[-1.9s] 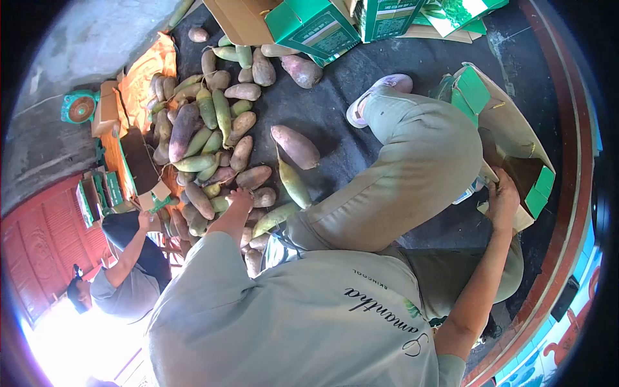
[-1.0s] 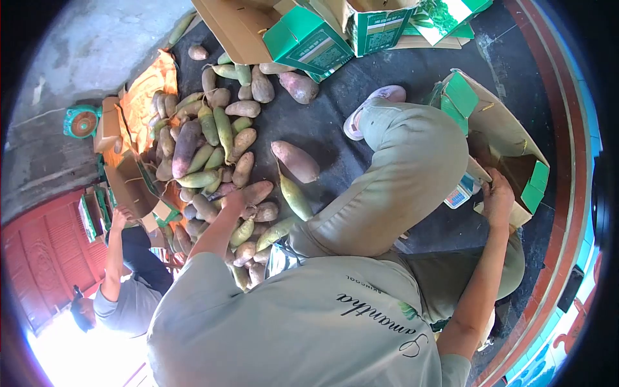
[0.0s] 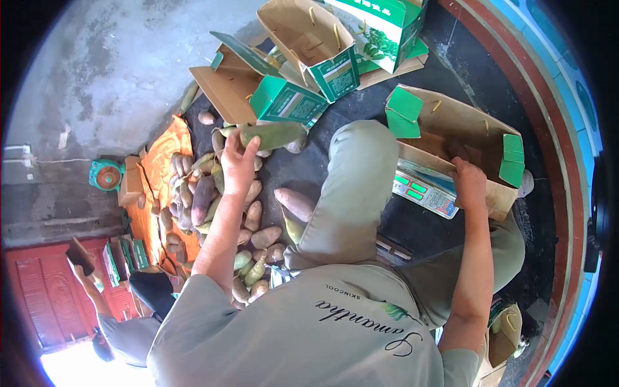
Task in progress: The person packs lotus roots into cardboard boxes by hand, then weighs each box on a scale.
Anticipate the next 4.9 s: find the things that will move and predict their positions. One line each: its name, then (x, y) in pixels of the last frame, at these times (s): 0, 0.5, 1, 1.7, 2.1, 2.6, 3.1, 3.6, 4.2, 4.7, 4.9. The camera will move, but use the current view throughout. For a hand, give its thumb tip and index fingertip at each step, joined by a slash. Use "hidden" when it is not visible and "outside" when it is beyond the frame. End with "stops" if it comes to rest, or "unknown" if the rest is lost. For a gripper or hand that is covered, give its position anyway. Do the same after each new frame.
green and brown cardboard box: (455, 150) (457, 151) (459, 152) (457, 147) (456, 146) (454, 140) (454, 137) (450, 135) stops
green root: (270, 134) (358, 73) (460, 129) (447, 153) stops
left hand: (256, 139)/(246, 129) (352, 69)/(339, 50) (468, 119)/(458, 106) (301, 132)/(303, 131) (282, 199)/(283, 201) (276, 232)/(269, 232) (273, 255)/(267, 247) (254, 240)/(252, 234) (250, 250)/(247, 244) (252, 248)/(250, 246) (261, 234)/(260, 232)

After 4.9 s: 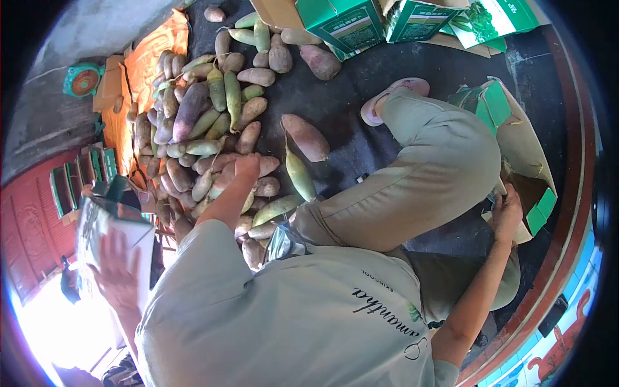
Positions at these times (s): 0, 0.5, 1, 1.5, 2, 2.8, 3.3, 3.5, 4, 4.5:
green and brown cardboard box: (515, 157) (515, 158) (515, 169) (517, 183) (515, 171) (513, 157) (516, 155) (517, 153) (515, 155) (514, 170)
brown root: (222, 180) (270, 189) (366, 141) (554, 158) hidden hidden hidden hidden hidden hidden
reddish-brown root: (265, 164) (265, 164) (265, 164) (265, 164) (265, 164) (265, 164) (259, 166) (259, 166) (263, 162) (290, 99)
left hand: (256, 164)/(254, 161) (275, 186)/(267, 166) (311, 132)/(303, 104) (540, 148)/(549, 108) (345, 107)/(345, 96) (264, 173)/(263, 161) (269, 168)/(271, 156) (275, 167)/(274, 159) (271, 157)/(269, 149) (291, 109)/(274, 93)

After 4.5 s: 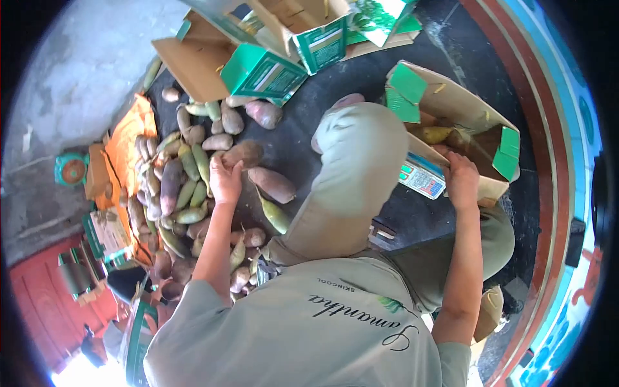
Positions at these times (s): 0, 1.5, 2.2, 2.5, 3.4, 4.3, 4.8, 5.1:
green and brown cardboard box: (453, 131) (455, 132) (451, 123) (454, 122) (457, 134) (470, 141) (456, 140) (454, 137)
large purple root: (272, 184) (272, 184) (272, 184) (271, 183) (267, 131) (461, 124) (429, 136) (429, 136)
left hand: (241, 164)/(224, 154) (267, 163)/(263, 159) (272, 198)/(276, 182) (286, 197)/(296, 184) (274, 136)/(248, 115) (479, 102)/(462, 76) (320, 95)/(319, 90) (283, 152)/(279, 148)

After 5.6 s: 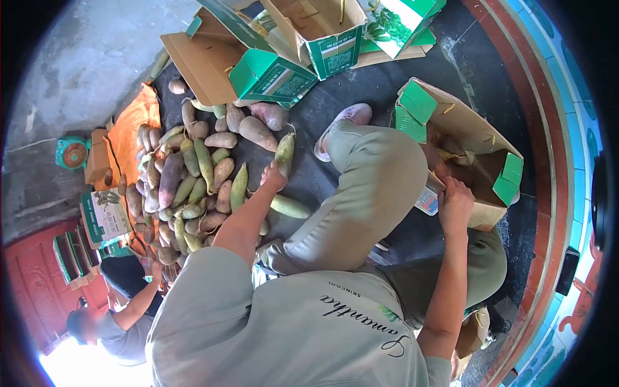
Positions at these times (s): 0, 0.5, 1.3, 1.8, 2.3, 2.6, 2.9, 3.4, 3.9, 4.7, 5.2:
green and brown cardboard box: (458, 153) (458, 150) (464, 159) (471, 164) (466, 161) (461, 164) (461, 160) (461, 156) (459, 153) (456, 146) (458, 148)
green root: (284, 155) (283, 158) (294, 122) (433, 112) (460, 147) stops
yellow-green root: hidden hidden hidden hidden hidden hidden hidden (218, 222) (218, 222) (218, 222) (225, 210)
left hand: (286, 181)/(274, 161) (286, 180)/(271, 167) (292, 146)/(284, 137) (447, 146)/(466, 116) (356, 105)/(359, 92) (294, 151)/(291, 137) (282, 178)/(278, 169) (264, 196)/(261, 191) (246, 212)/(244, 207) (245, 217)/(246, 207) (249, 212)/(246, 204)

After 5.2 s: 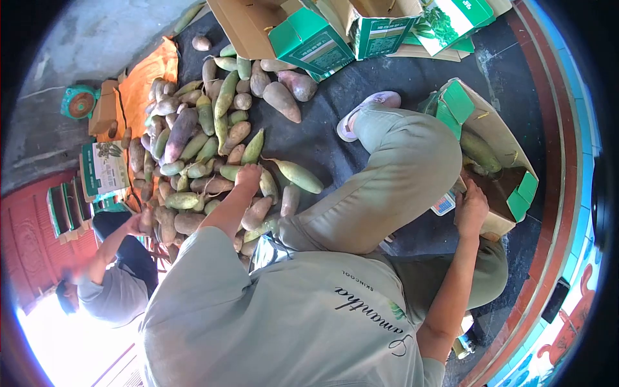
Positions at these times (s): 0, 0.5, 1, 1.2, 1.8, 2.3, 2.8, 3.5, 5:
green and brown cardboard box: (486, 155) (487, 169) (491, 181) (490, 180) (489, 173) (484, 161) (486, 156) (482, 165) (494, 183)
yellow-green root: (235, 174) (294, 125) (462, 99) (487, 153) (473, 161) stops
pale green root with thin tail: (299, 175) (299, 175) (299, 175) (299, 175) (299, 175) (299, 175) (303, 175) hidden (485, 192)
left hand: (259, 179)/(257, 171) (294, 121)/(284, 109) (501, 101)/(493, 83) (515, 125)/(515, 109) (293, 138)/(292, 129) (262, 182)/(260, 171) (305, 183)/(315, 171) (306, 180)/(309, 173) (502, 158)/(521, 146)
right hand: (461, 195)/(466, 179) (460, 196)/(466, 184) (464, 194)/(464, 189) (464, 193)/(464, 188) (464, 194)/(464, 186) (458, 194)/(465, 181) (456, 197)/(465, 183) (456, 197)/(464, 187) (460, 195)/(459, 191)

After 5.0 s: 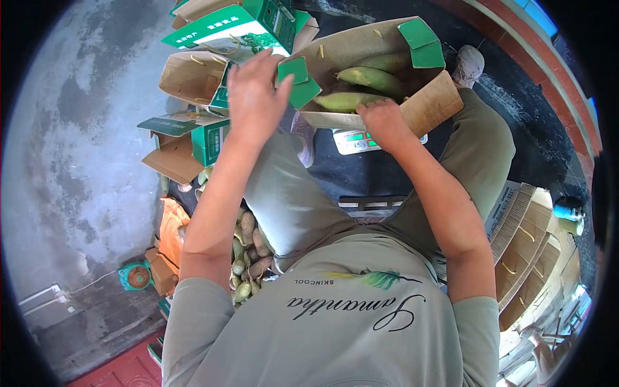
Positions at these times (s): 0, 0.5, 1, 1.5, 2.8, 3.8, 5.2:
green and brown cardboard box: (369, 75) (362, 82) (357, 85) (354, 91) (361, 81) stops
pale green root with thin tail: (348, 102) (348, 102) (348, 102) (348, 102) (344, 85) (234, 160) hidden
cardboard box with yellow handles: (516, 227) (516, 227) (516, 227) (516, 227) (516, 227) hidden (509, 241)
left hand: (287, 77)/(279, 55) (205, 136)/(191, 128) (238, 167)/(246, 162) (247, 159)/(258, 158) (232, 147)/(251, 144) (230, 188)/(196, 173) (218, 185)/(218, 176)
right hand: (367, 118)/(365, 115) (368, 123)/(359, 105) (391, 115)/(386, 96) (410, 116)/(406, 100) (358, 97)/(374, 83) (303, 175)/(306, 144) (521, 219)/(537, 217)

